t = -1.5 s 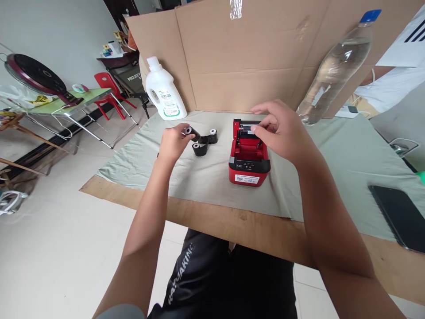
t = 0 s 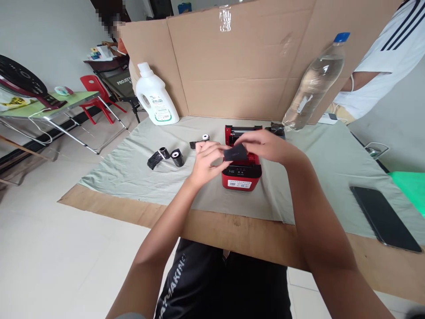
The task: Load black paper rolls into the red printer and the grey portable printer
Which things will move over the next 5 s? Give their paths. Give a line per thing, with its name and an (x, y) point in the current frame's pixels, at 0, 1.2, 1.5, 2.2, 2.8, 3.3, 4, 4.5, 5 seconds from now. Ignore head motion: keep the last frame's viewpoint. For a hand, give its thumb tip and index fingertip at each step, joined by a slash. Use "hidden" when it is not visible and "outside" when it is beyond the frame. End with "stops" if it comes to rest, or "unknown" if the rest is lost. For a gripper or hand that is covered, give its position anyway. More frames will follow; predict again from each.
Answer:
red printer with black lid: (241, 168) (241, 168) (241, 168) (242, 166) (241, 168) (242, 167) (241, 165) (237, 139) (236, 135)
grey portable printer: (278, 131) (278, 131) (278, 131) (278, 131) (278, 131) (278, 131) (278, 131) (278, 131) (267, 133)
black paper roll: (236, 153) (240, 161) (240, 162) (240, 164) (240, 164) hidden hidden hidden hidden
left hand: (231, 160)/(226, 158) (235, 172)/(236, 174) (234, 172)/(237, 170) (230, 166)/(233, 168) (231, 170)/(234, 172) (232, 175)/(235, 179) (226, 159)/(227, 151) (225, 134)/(229, 126) (219, 136)/(223, 132)
right hand: (241, 146)/(237, 151) (242, 157)/(242, 162) (241, 159)/(238, 161) (255, 129)/(253, 135) (255, 145)/(254, 147) (252, 161)/(253, 150) (249, 160)/(249, 151) (240, 153)/(247, 130) (258, 138)/(277, 123)

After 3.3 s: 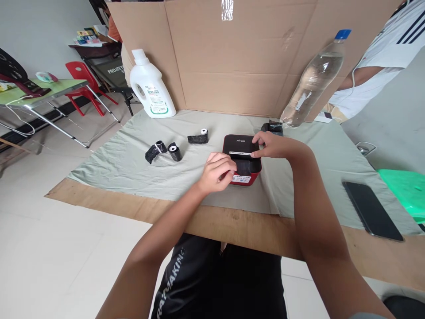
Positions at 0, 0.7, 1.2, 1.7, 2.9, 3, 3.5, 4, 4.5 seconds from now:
red printer with black lid: (242, 161) (240, 160) (237, 134) (235, 130) stops
grey portable printer: (273, 129) (273, 129) (273, 129) (267, 129) (247, 170) stops
left hand: (233, 169)/(235, 173) (226, 154)/(226, 146) (225, 129)/(229, 121) (218, 131)/(222, 127) (236, 171)/(238, 169) (236, 170)/(238, 169) (240, 172)/(236, 174) (241, 172)/(236, 174) (240, 170)/(238, 169)
right hand: (252, 156)/(252, 145) (249, 155)/(249, 147) (240, 148)/(247, 125) (257, 134)/(276, 119) (240, 181)/(262, 161) (240, 181)/(262, 161) (238, 182)/(261, 160) (238, 183)/(260, 161) (238, 182)/(266, 159)

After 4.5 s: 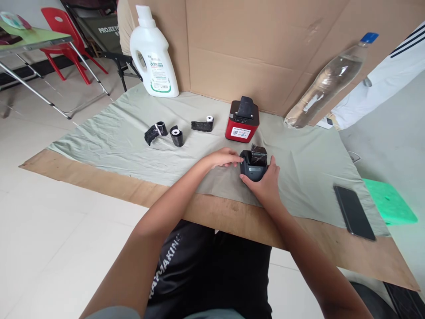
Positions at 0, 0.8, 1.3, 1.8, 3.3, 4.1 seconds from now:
small black paper roll: hidden hidden hidden (256, 165) (247, 143) (245, 144)
left hand: (245, 163)/(241, 163) (246, 162)/(250, 150) (247, 149)/(248, 150) (244, 148)/(242, 155) (249, 144)/(243, 135) (249, 155)/(249, 131)
right hand: (241, 176)/(271, 156) (242, 176)/(273, 152) (253, 168)/(263, 161) (271, 151)/(265, 166) (249, 142)/(249, 140) (249, 143)/(245, 140)

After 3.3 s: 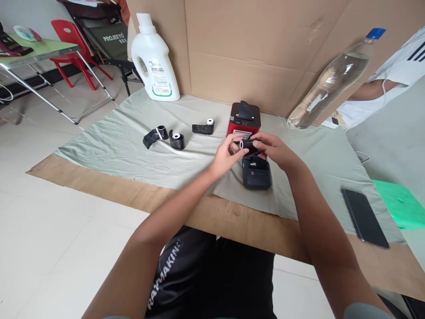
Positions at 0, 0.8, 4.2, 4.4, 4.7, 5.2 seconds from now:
black paper roll: (177, 141) (177, 141) (205, 122) (248, 132) (253, 152) (264, 155)
small black paper roll: (248, 145) (246, 147) (202, 134) stops
left hand: (250, 147)/(244, 137) (250, 158)/(250, 134) (240, 148)/(242, 144) (238, 145)/(238, 146) (247, 151)/(251, 141) (241, 147)/(242, 145)
right hand: (250, 144)/(250, 143) (250, 146)/(246, 143) (216, 130)/(213, 122) (254, 135)/(255, 134) (258, 154)/(256, 154) (263, 158)/(258, 153)

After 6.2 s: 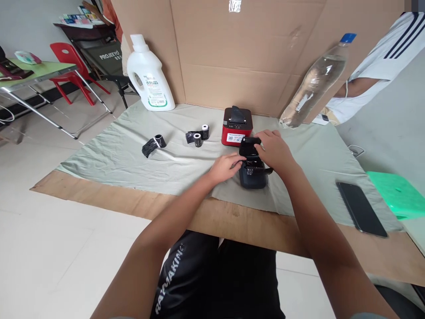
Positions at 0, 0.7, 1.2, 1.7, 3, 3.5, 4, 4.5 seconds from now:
red printer with black lid: (237, 127) (237, 127) (237, 127) (237, 127) (240, 142) (243, 158) stops
grey portable printer: (253, 171) (253, 173) (253, 171) (260, 157) (270, 130) stops
left hand: (240, 162)/(246, 161) (240, 158)/(236, 159) (239, 157)/(236, 159) (240, 163)/(239, 159) (235, 154)/(227, 129) (233, 174)/(228, 152) (230, 174)/(230, 163) (230, 173)/(229, 162)
right hand: (256, 146)/(252, 143) (257, 164)/(256, 158) unknown

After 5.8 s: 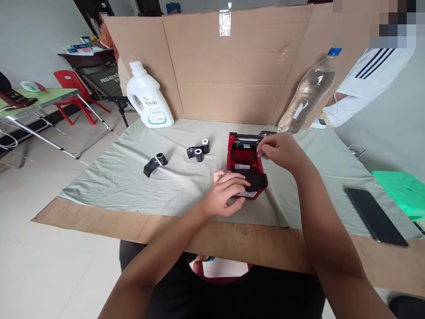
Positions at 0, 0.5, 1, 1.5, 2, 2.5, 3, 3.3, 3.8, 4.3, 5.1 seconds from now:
red printer with black lid: (246, 170) (248, 180) stops
black paper roll: (243, 174) (243, 169) (243, 164) (244, 161) (237, 149) (224, 163) (222, 164) (225, 167) (220, 163) (218, 164) (193, 147)
left hand: (243, 196)/(244, 194) (242, 198)/(241, 201) (231, 184)/(231, 186) (224, 174)/(224, 177) (231, 174)/(227, 170) (218, 167)/(218, 163) (223, 172)/(219, 159) (227, 183)/(221, 154) (223, 176)/(208, 154) (224, 173)/(217, 155) (197, 151)/(191, 144)
right hand: (261, 147)/(255, 153) (246, 168)/(243, 170) (246, 167)/(239, 168) (248, 163)/(243, 159) (238, 157)/(232, 148) (225, 169)/(220, 163) (224, 161)/(222, 153) (225, 167)/(219, 163) (229, 163)/(226, 155) (224, 166)/(214, 155) (204, 195)/(194, 191)

